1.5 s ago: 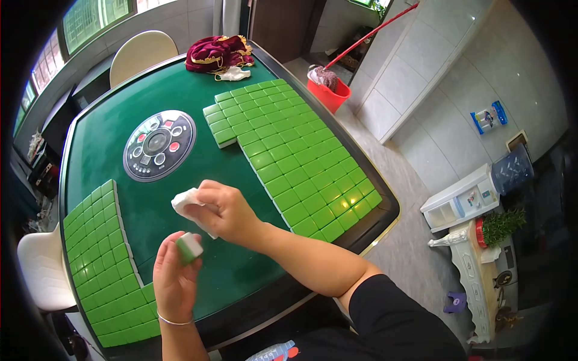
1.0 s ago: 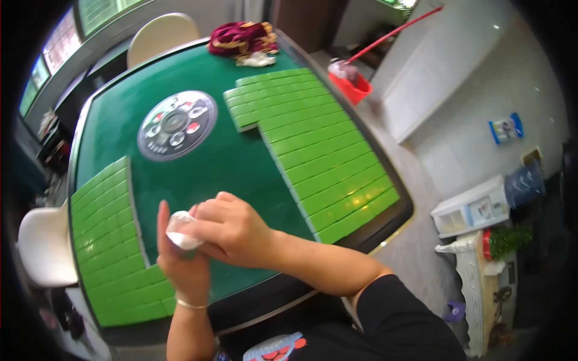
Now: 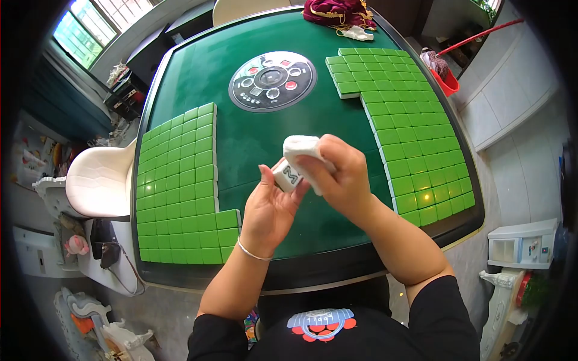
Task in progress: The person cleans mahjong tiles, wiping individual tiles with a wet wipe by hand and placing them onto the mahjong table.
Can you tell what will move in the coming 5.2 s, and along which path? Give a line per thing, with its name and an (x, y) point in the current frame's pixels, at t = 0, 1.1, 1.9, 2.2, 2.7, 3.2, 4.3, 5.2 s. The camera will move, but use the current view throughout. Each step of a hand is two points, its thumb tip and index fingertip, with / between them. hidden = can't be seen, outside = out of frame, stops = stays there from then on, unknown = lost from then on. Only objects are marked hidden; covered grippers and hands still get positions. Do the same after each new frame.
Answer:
white wet wipe: (302, 151) (282, 170) (316, 137) (315, 138) (330, 127) (360, 111) (292, 158) (315, 137)
green and white mahjong tile: (287, 174) (279, 186) (230, 196) (225, 202) stops
green and white mahjong tile: (348, 88) (348, 88) (348, 88) (348, 88) (348, 88) (320, 138) (274, 172) (279, 168)
left hand: (261, 165)/(291, 155) (265, 169)/(288, 160) (239, 198)/(233, 183) (235, 210)/(234, 203) (350, 104)/(344, 79) (322, 153)/(316, 129) (283, 185)/(274, 151) (285, 181)/(273, 154)
right hand: (300, 162)/(299, 155) (288, 178)/(279, 174) (314, 138)/(319, 138) (313, 142)/(315, 139) (330, 139)/(333, 132) (360, 108)/(361, 102) (297, 170)/(295, 158) (318, 147)/(311, 137)

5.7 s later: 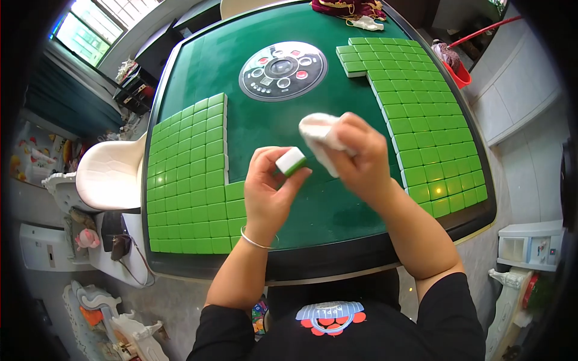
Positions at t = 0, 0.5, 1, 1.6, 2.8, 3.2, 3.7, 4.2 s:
white wet wipe: (318, 132) (323, 125) (314, 138) (314, 133) (341, 113) (344, 107) (326, 125) (317, 129)
green and white mahjong tile: (291, 162) (293, 164) (290, 162) (290, 164) hidden (234, 174) stops
green and white mahjong tile: (354, 67) (354, 67) (354, 67) (354, 67) (354, 67) (355, 70) (299, 145) (292, 164)
left hand: (304, 169)/(291, 142) (307, 175)/(296, 153) (306, 168)/(300, 148) (308, 174)/(265, 133) (322, 108)/(332, 79) (356, 80)/(346, 64) (306, 160)/(299, 130) (298, 175)/(284, 148)
right hand: (320, 145)/(312, 130) (324, 141)/(317, 128) (314, 145)/(311, 136) (319, 153)/(311, 136) (342, 129)/(345, 115) (345, 119)/(351, 108) (331, 140)/(328, 128) (318, 137)/(317, 131)

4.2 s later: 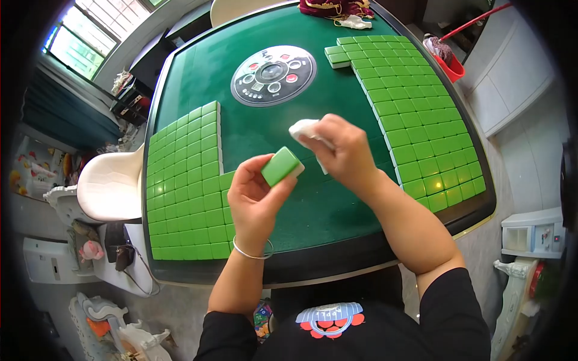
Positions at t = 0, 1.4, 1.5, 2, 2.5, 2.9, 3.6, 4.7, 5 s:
white wet wipe: (304, 131) (281, 172) (291, 153) (296, 141) (279, 199) (290, 150) (271, 188) (308, 126) (319, 121)
green and white mahjong tile: (282, 167) (291, 152) (276, 166) (292, 172) (261, 169) (268, 167) (268, 161) (229, 159) (229, 159)
left hand: (288, 177)/(273, 151) (282, 181)/(272, 160) (278, 175)/(277, 156) (271, 169)/(292, 156) (239, 163)/(262, 154) (240, 159)/(274, 158) (247, 162)/(274, 150) (251, 132)/(251, 111) (339, 74)/(332, 50)
right hand: (306, 139)/(305, 133) (293, 178)/(277, 171) (299, 163)/(287, 153) (298, 152)/(292, 143) (289, 189)/(279, 190) (297, 161)/(296, 152) (286, 192)/(274, 186) (314, 138)/(314, 125) (322, 133)/(324, 120)

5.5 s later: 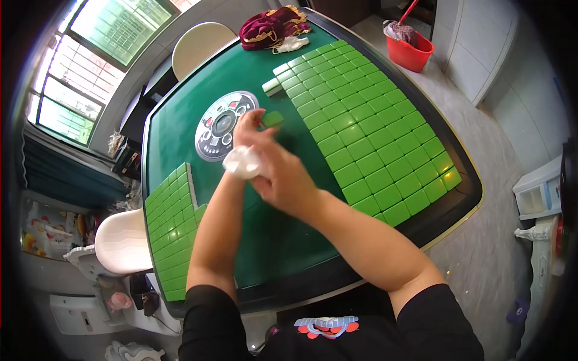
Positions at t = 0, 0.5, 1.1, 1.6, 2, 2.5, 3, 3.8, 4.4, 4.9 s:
white wet wipe: (242, 162) (216, 227) (233, 192) (224, 208) (224, 205) (214, 221) (217, 226) (213, 231) (219, 232) (229, 247)
green and white mahjong tile: (272, 119) (225, 206) (210, 218) (212, 220) (208, 222) (211, 218) (204, 217) (204, 226) (201, 222) (185, 226)
left hand: (271, 127)/(260, 114) (237, 225)/(215, 212) (211, 227)/(208, 209) (205, 231)/(210, 210) (199, 233)/(209, 210) (212, 226)/(219, 204) (197, 227)/(205, 202) (195, 228)/(209, 208) (186, 224)/(198, 211) (174, 227)/(182, 209)
right hand: (248, 169)/(242, 141) (226, 229)/(219, 226) (232, 190)/(222, 175) (236, 213)/(207, 200) (234, 208)/(207, 195) (227, 223)/(204, 216) (231, 225)/(215, 225) (233, 231)/(206, 234) (234, 233)/(213, 236) (245, 242)/(224, 250)

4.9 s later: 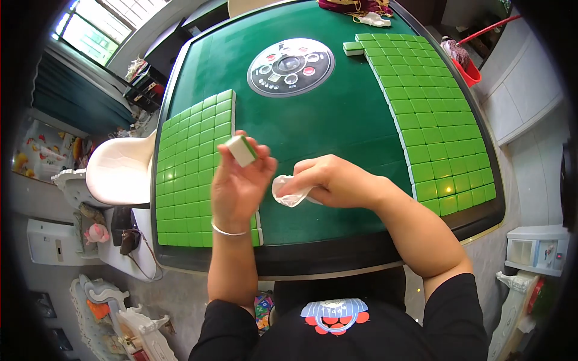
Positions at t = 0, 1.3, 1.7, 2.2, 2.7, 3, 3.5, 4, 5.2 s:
white wet wipe: (287, 190) (333, 118) (354, 96) (293, 160) (304, 138) (305, 130) (304, 144) (300, 154) (311, 142)
green and white mahjong tile: (241, 150) hidden hidden (241, 138) stops
green and white mahjong tile: (353, 48) (353, 48) (349, 58) (299, 137) (286, 152) (292, 150) (282, 147) (284, 154) (293, 147)
left hand: (225, 148)/(243, 128) (345, 60)/(327, 35) (349, 67)/(340, 54) (305, 167)/(286, 145) (302, 165)/(279, 139) (301, 164)/(283, 138) (278, 153)/(288, 131) (277, 156)/(288, 136) (294, 161)/(276, 128)
right hand: (307, 190)/(282, 193) (341, 129)/(333, 109) (357, 110)/(359, 83) (308, 159)/(298, 152) (315, 147)/(301, 133) (318, 139)/(307, 130) (313, 147)/(301, 140) (312, 154)/(302, 151) (315, 147)/(309, 138)

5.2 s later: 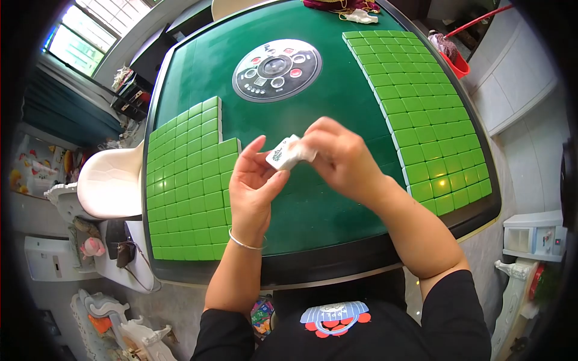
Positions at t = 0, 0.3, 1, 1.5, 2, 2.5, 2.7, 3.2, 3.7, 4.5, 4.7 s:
white wet wipe: (302, 151) (288, 169) (293, 160) (317, 134) (309, 146) (440, 71) (433, 73) (380, 88) (304, 149) (305, 152) (294, 155)
green and white mahjong tile: (283, 155) (273, 155) (287, 175) (228, 113) (230, 132) stops
green and white mahjong tile: (417, 173) (417, 173) (417, 173) (417, 173) (417, 173) (394, 178) (385, 180) (336, 164) (289, 167) (287, 160) (288, 166)
left hand: (285, 171)/(264, 137) (291, 184)/(259, 141) (269, 168)/(287, 146) (228, 120)/(229, 92) (246, 139)/(236, 128) (403, 224)/(420, 191) (369, 230)/(387, 201) (343, 178)/(340, 152) (305, 175)/(287, 149) (271, 159)/(286, 140) (273, 163)/(284, 144)
right hand: (306, 155)/(299, 147) (294, 171)/(291, 163) (301, 164)/(296, 157) (312, 136)/(317, 130) (316, 158)/(317, 146) (444, 61)/(437, 57) (437, 60)/(429, 57) (374, 80)/(373, 84) (306, 157)/(309, 146) (307, 153)/(303, 144) (300, 164)/(293, 156)

